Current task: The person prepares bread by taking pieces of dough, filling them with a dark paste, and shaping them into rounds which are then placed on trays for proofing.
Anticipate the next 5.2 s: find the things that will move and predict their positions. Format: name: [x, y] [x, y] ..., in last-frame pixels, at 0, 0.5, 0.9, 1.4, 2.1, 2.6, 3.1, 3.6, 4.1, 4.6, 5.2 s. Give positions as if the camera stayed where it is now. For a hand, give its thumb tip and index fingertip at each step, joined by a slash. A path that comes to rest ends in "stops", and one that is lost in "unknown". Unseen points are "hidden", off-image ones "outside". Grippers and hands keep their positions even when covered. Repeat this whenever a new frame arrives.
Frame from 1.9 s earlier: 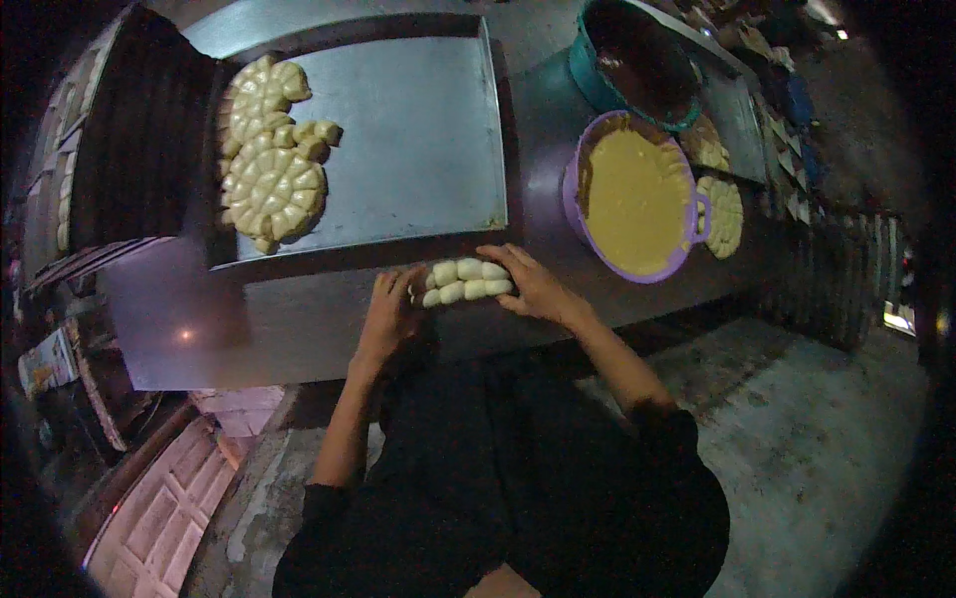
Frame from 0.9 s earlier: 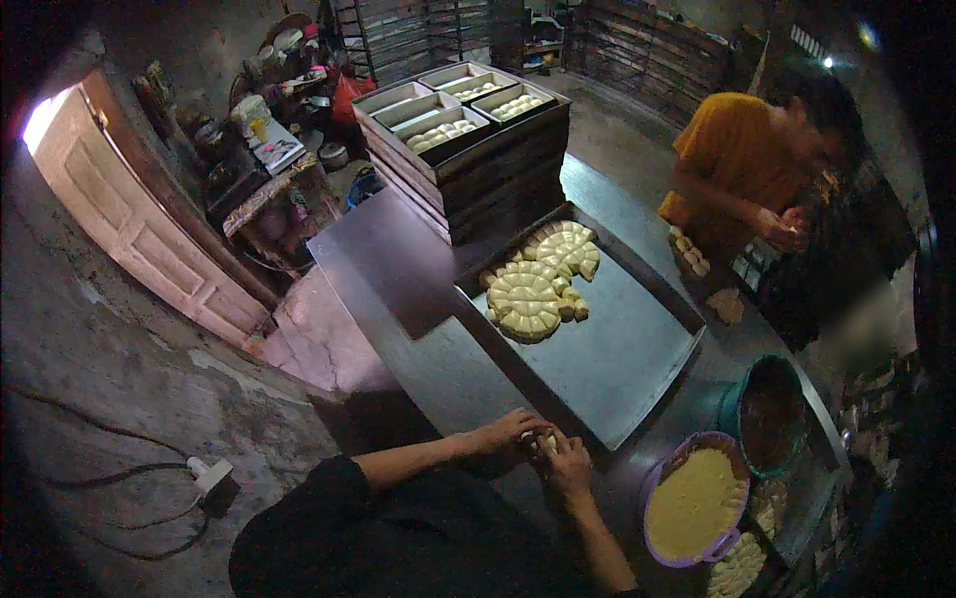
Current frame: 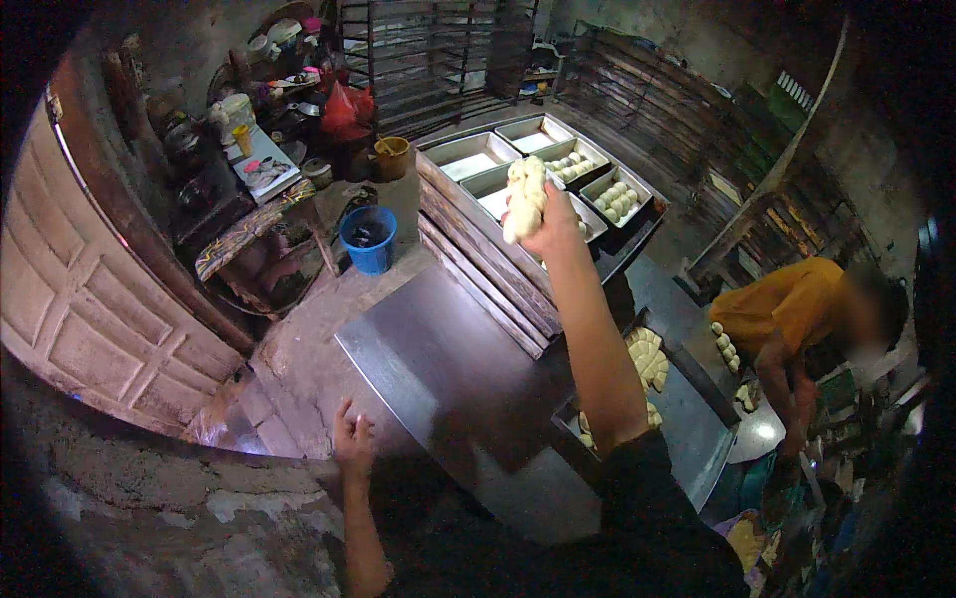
small pale dough piece: hidden hidden [589, 439] [595, 429] [753, 576] [761, 544] [758, 496] [778, 513] [766, 582] outside outside
left hand: [360, 416]/[352, 399] [358, 411]/[350, 399] [452, 403]/[454, 392] [513, 454]/[515, 440] [722, 583]/[731, 550] [745, 556]/[747, 527] [714, 524]/[711, 527] [756, 524]/[753, 519] [754, 575]/[751, 570] outside outside
right hand: [541, 178]/[518, 173] [539, 173]/[529, 182] [644, 419]/[642, 415] [588, 434]/[580, 427] [732, 568]/[743, 554] [758, 550]/[760, 522] [761, 489]/[756, 486] [784, 514]/[782, 500] [750, 595]/[773, 573] outside outside

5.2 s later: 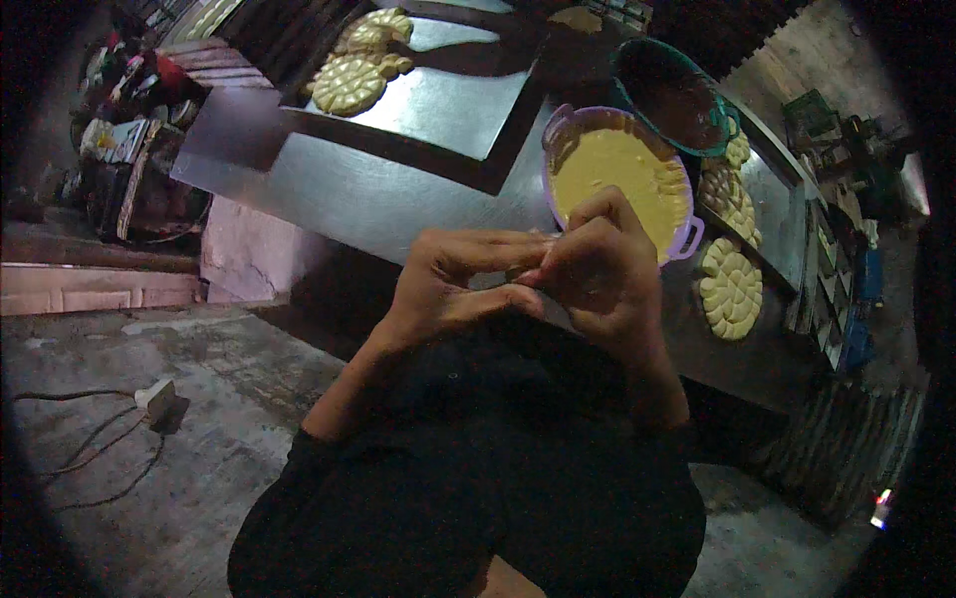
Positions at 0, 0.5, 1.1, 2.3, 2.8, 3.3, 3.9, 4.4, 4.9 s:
small pale dough piece: [486, 212] [426, 218] [369, 190] stops
small pale dough piece: hidden hidden hidden [351, 130] [502, 79] [610, 64] [576, 78] [505, 92] [514, 205]
left hand: [534, 272]/[549, 246] [406, 194]/[435, 206] [342, 172]/[343, 163] [341, 150]/[342, 129] [436, 282]/[488, 198] [520, 139]/[533, 134] [508, 82]/[537, 97] [491, 108]/[511, 100] [503, 175]/[528, 198]
right hand: [544, 269]/[550, 240] [422, 239]/[412, 173] [385, 194]/[387, 181] [361, 132]/[362, 115] [466, 181]/[495, 131] [613, 74]/[619, 67] [596, 77]/[593, 72] [518, 139]/[519, 86] [525, 239]/[522, 203]

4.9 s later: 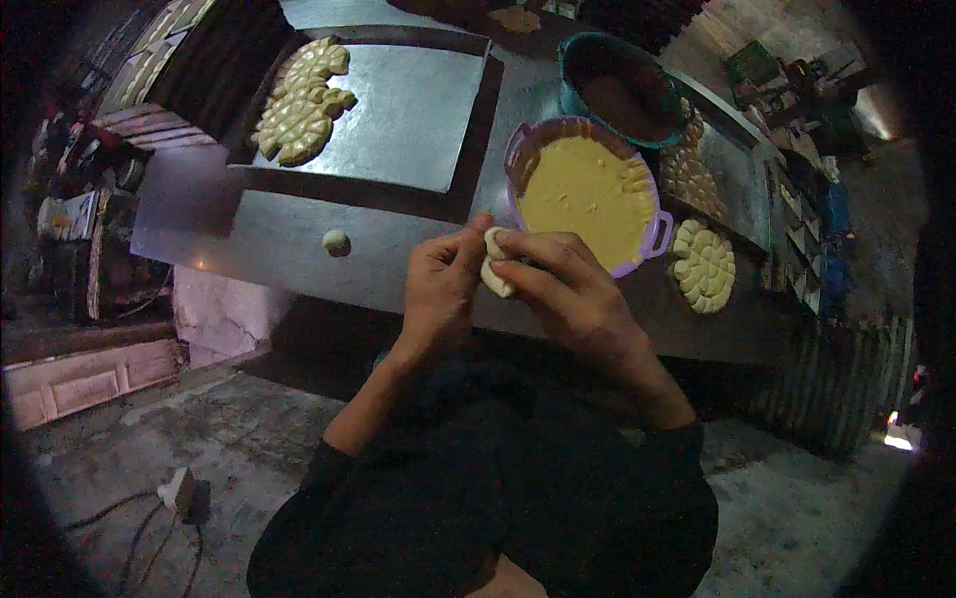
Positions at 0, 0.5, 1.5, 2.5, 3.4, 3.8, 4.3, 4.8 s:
small pale dough piece: [496, 262] [420, 240] [349, 221] [337, 225] stops
small pale dough piece: hidden hidden hidden [239, 176] [493, 243] [574, 85] [583, 93] [471, 105]
left hand: [478, 229]/[505, 243] [498, 325]/[503, 297] [297, 236]/[306, 236] [268, 281]/[265, 270] [516, 263]/[523, 214] [489, 171]/[487, 150] [476, 139]/[487, 137] [433, 116]/[463, 119]
right hand: [512, 291]/[506, 263] [506, 346]/[507, 307] [361, 218]/[360, 210] [253, 160]/[253, 161] [507, 242]/[535, 186] [569, 98]/[573, 85] [597, 81]/[598, 86] [490, 140]/[495, 101]

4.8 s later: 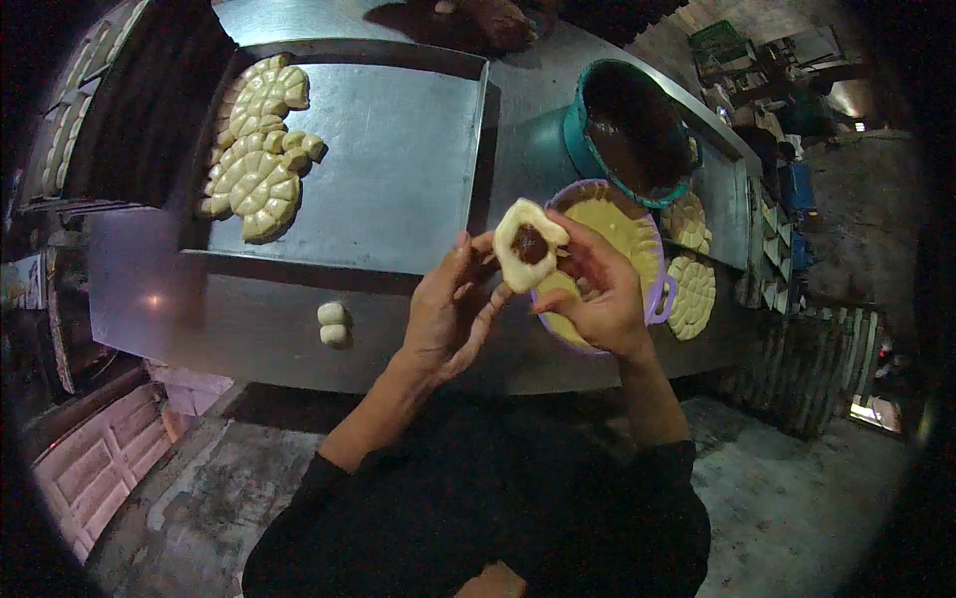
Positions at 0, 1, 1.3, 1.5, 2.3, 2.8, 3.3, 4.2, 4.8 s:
small pale dough piece: [527, 245] [555, 495] [521, 486] [488, 472] [367, 330] [359, 333] stops
small pale dough piece: hidden hidden hidden hidden hidden [203, 211] [207, 308] [577, 415] [605, 139]
left hand: [468, 240]/[499, 232] [568, 486]/[573, 463] [517, 462]/[518, 434] [488, 471]/[495, 436] [289, 332]/[298, 322] [262, 355]/[263, 343] [280, 411]/[278, 394] [575, 424]/[583, 367] [521, 240]/[516, 210]
right hand: [542, 279]/[547, 224] [567, 469]/[575, 471] [533, 496]/[525, 498] [492, 466]/[474, 459] [378, 329]/[382, 309] [226, 215]/[216, 208] [225, 281]/[214, 278] [569, 381]/[591, 310] [609, 147]/[611, 143]

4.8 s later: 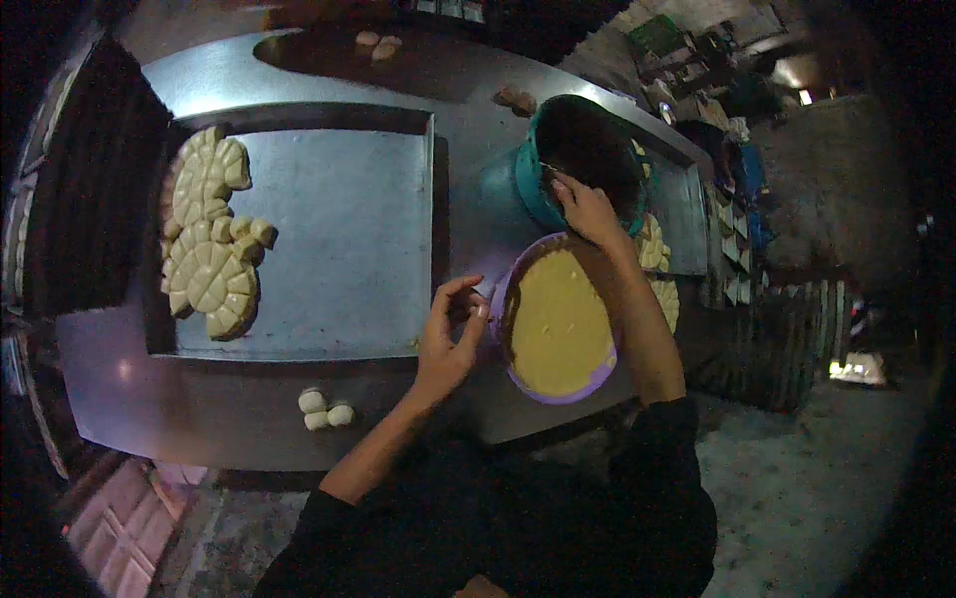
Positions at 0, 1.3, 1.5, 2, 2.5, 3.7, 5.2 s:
small pale dough piece: [556, 182] [555, 457] [551, 492] [552, 517] [396, 476] [337, 397] [337, 397]
small pale dough piece: hidden hidden hidden hidden hidden [172, 281] [558, 233]
left hand: [485, 313]/[476, 282] [559, 471]/[555, 442] [545, 484]/[545, 469] [542, 530]/[538, 510] [385, 475]/[384, 457] [235, 460]/[236, 449] [523, 373]/[487, 317]
right hand: [560, 190]/[561, 182] [566, 482]/[575, 472] [568, 508]/[574, 514] [554, 533]/[557, 516] [400, 493]/[381, 462] [182, 296]/[175, 289] [565, 248]/[562, 224]

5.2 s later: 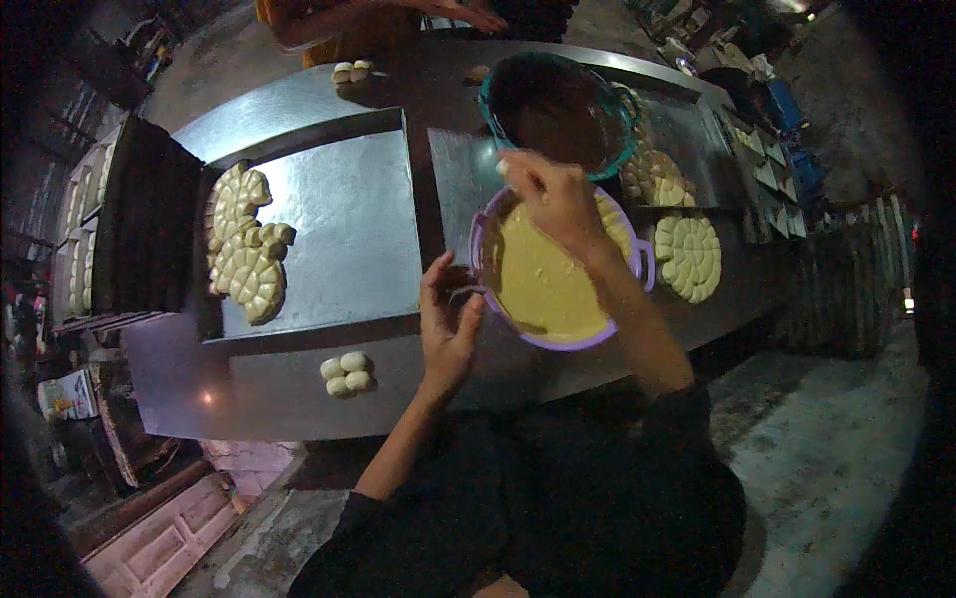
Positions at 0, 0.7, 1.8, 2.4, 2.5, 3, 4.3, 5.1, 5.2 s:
small pale dough piece: [505, 166] [476, 202] [548, 443] [553, 480] [541, 468] [429, 423] [381, 380] stops
small pale dough piece: hidden hidden hidden hidden hidden hidden [216, 288] [468, 459] [512, 478]
left hand: [485, 301]/[450, 255] [435, 230]/[469, 224] [532, 420]/[542, 402] [542, 455]/[537, 425] [523, 448]/[521, 421] [407, 418]/[407, 404] [300, 437]/[298, 435] [558, 515]/[570, 481] [555, 501]/[548, 451]
right hand: [513, 177]/[511, 158] [499, 185]/[492, 165] [564, 456]/[559, 453] [570, 490]/[555, 473] [552, 482]/[533, 465] [429, 430]/[423, 401] [221, 289]/[214, 282] [532, 471]/[518, 396] [523, 466]/[514, 389]

